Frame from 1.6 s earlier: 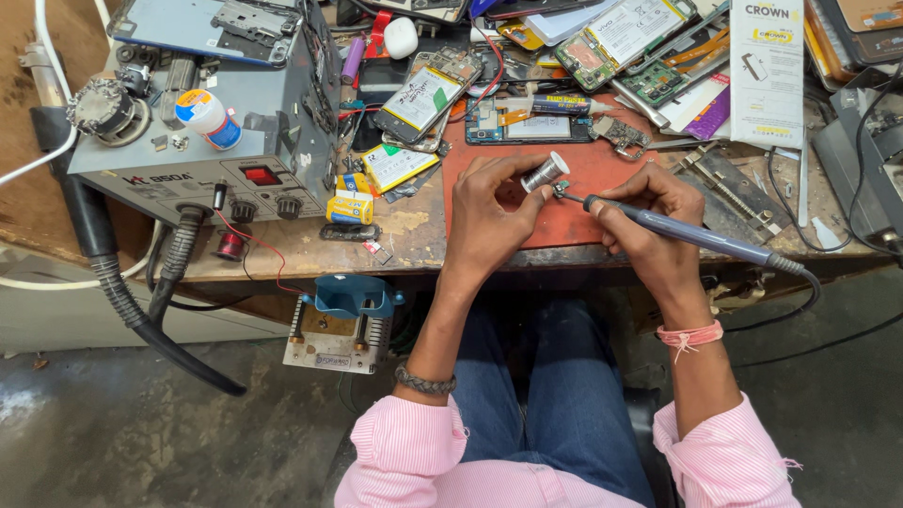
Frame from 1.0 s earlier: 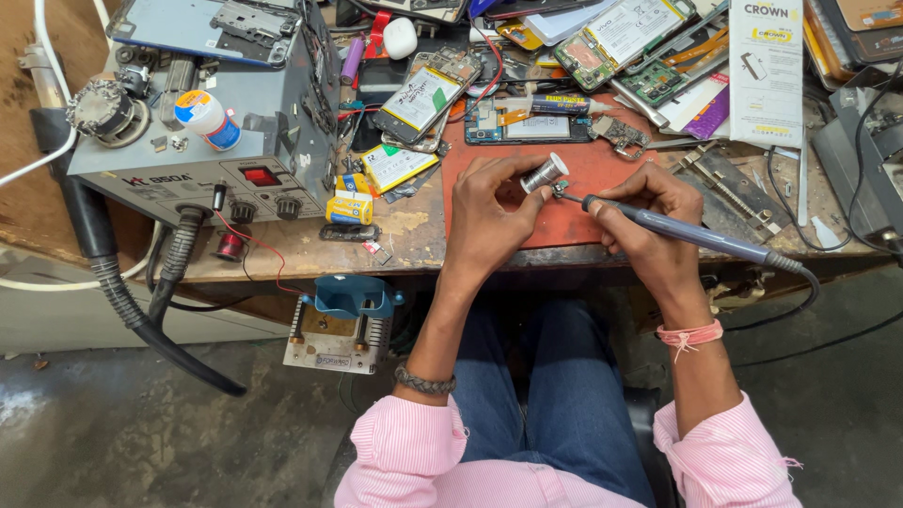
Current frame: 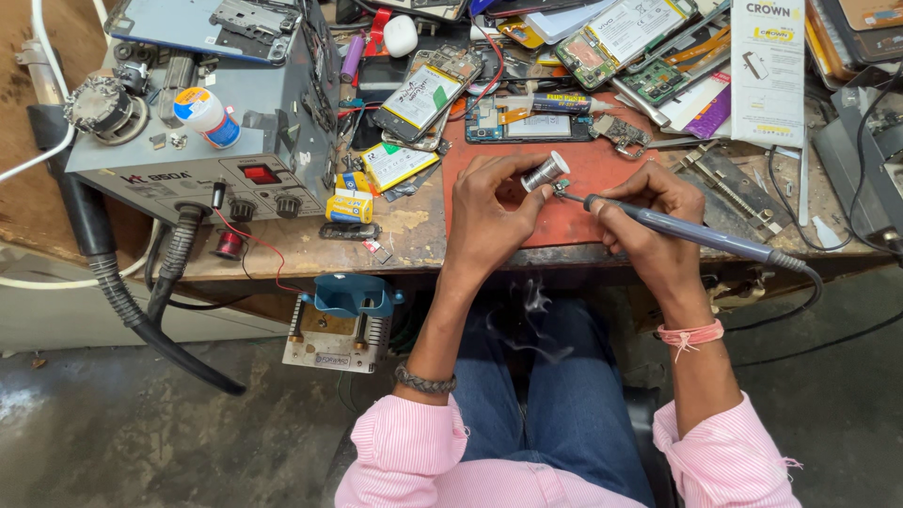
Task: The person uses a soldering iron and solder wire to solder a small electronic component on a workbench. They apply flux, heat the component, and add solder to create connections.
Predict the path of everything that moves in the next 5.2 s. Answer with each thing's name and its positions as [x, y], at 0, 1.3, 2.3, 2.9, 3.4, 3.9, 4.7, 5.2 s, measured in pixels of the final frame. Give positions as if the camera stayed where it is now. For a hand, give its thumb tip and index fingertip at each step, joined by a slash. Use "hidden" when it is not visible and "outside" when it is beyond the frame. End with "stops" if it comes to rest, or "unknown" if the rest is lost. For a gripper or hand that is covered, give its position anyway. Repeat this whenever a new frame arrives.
small solder wire spool: [545, 172] [520, 158] [515, 155] [510, 154] stops
left hand: [547, 189]/[544, 158] [527, 174]/[519, 145] [520, 171]/[511, 145] [509, 171]/[500, 144] [541, 188]/[533, 182] [548, 189]/[539, 186] [546, 188]/[543, 178] [544, 194]/[549, 177]
right hand: [597, 199]/[610, 203] [620, 181]/[632, 179] [618, 183]/[621, 184] stops

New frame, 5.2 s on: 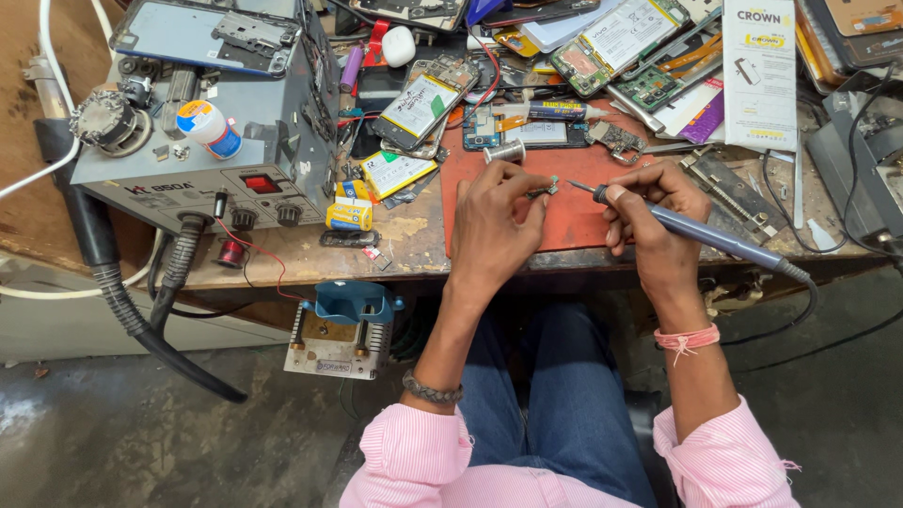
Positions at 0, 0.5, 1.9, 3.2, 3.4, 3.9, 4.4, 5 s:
blue-grey soldering iron: [683, 226] hidden [684, 226] [665, 227] stops
left hand: [542, 200]/[547, 184] [538, 200]/[546, 192] [529, 192]/[529, 184] [517, 175]/[517, 165] stops

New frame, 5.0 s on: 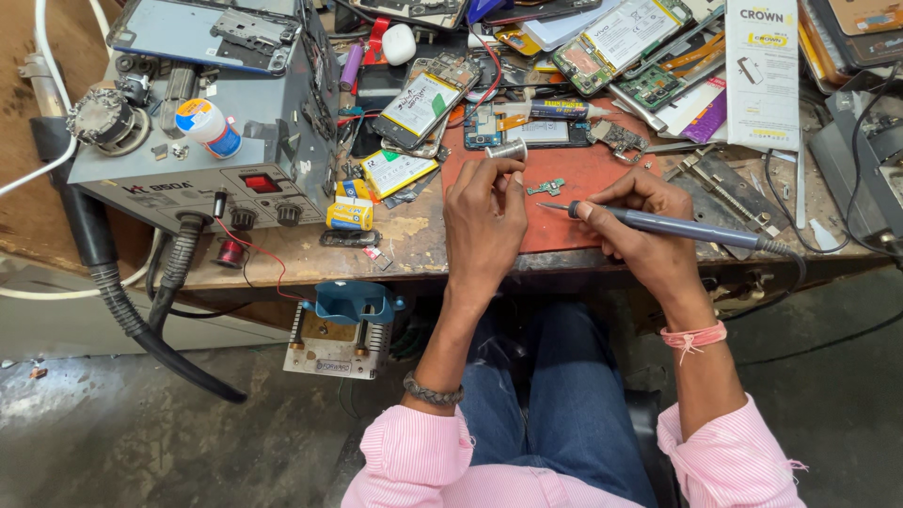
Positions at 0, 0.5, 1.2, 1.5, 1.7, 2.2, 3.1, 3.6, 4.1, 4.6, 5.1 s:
blue-grey soldering iron: [660, 226] [659, 226] [662, 224] [667, 224] [677, 216] [677, 222] [649, 233] [668, 233] [684, 227] [675, 234] [669, 233]
small solder wire spool: [506, 151] [506, 151] [506, 151] [509, 154] [511, 152] [514, 157] [564, 176] [538, 152] [533, 155] [534, 169] [539, 171]
left hand: [517, 175]/[518, 167] [518, 175]/[518, 167] [512, 170]/[512, 161] [507, 171]/[501, 151] [511, 166]/[491, 124] [517, 168]/[510, 146] [564, 198]/[561, 169] [542, 169]/[539, 146] [541, 168]/[530, 139] [540, 182]/[531, 154] [545, 185]/[537, 157]
right hand: [581, 206]/[595, 206] [580, 208]/[594, 207] [583, 205]/[595, 206] [591, 199]/[601, 198] [606, 184]/[608, 177] [606, 173]/[600, 161] [582, 197]/[585, 176] [603, 181]/[603, 174] [620, 187]/[620, 179] [599, 199]/[614, 200] [595, 201]/[609, 204]

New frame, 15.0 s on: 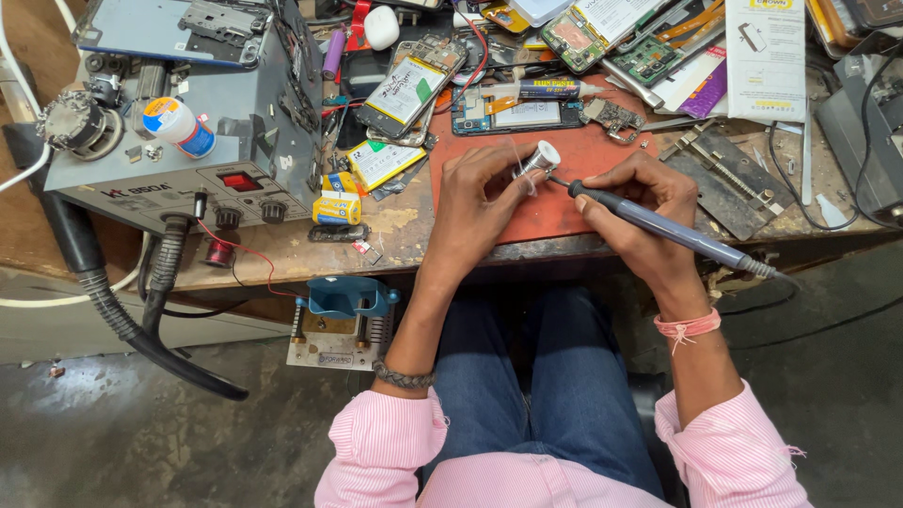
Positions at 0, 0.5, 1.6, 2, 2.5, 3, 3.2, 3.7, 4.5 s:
blue-grey soldering iron: [655, 223] [654, 222] [654, 221] [654, 221] [657, 222] [658, 220] [656, 219] [657, 222] [667, 209]
small solder wire spool: [538, 162] [538, 163] [541, 162] [541, 162] [540, 162] [525, 151] [514, 147] [509, 148] [496, 148]
left hand: [539, 176]/[534, 146] [540, 177]/[534, 148] [543, 175]/[536, 145] [543, 175]/[538, 146] [542, 175]/[535, 145] [531, 163]/[521, 138] [522, 157]/[510, 132] [520, 160]/[508, 137] [510, 157]/[496, 133]
right hand: [585, 197]/[593, 187] [583, 197]/[591, 186] [583, 197]/[591, 187] [584, 197]/[591, 187] [585, 196]/[593, 186] [585, 193]/[594, 186] [585, 193]/[594, 187] [584, 193]/[594, 179] [587, 180]/[593, 165]

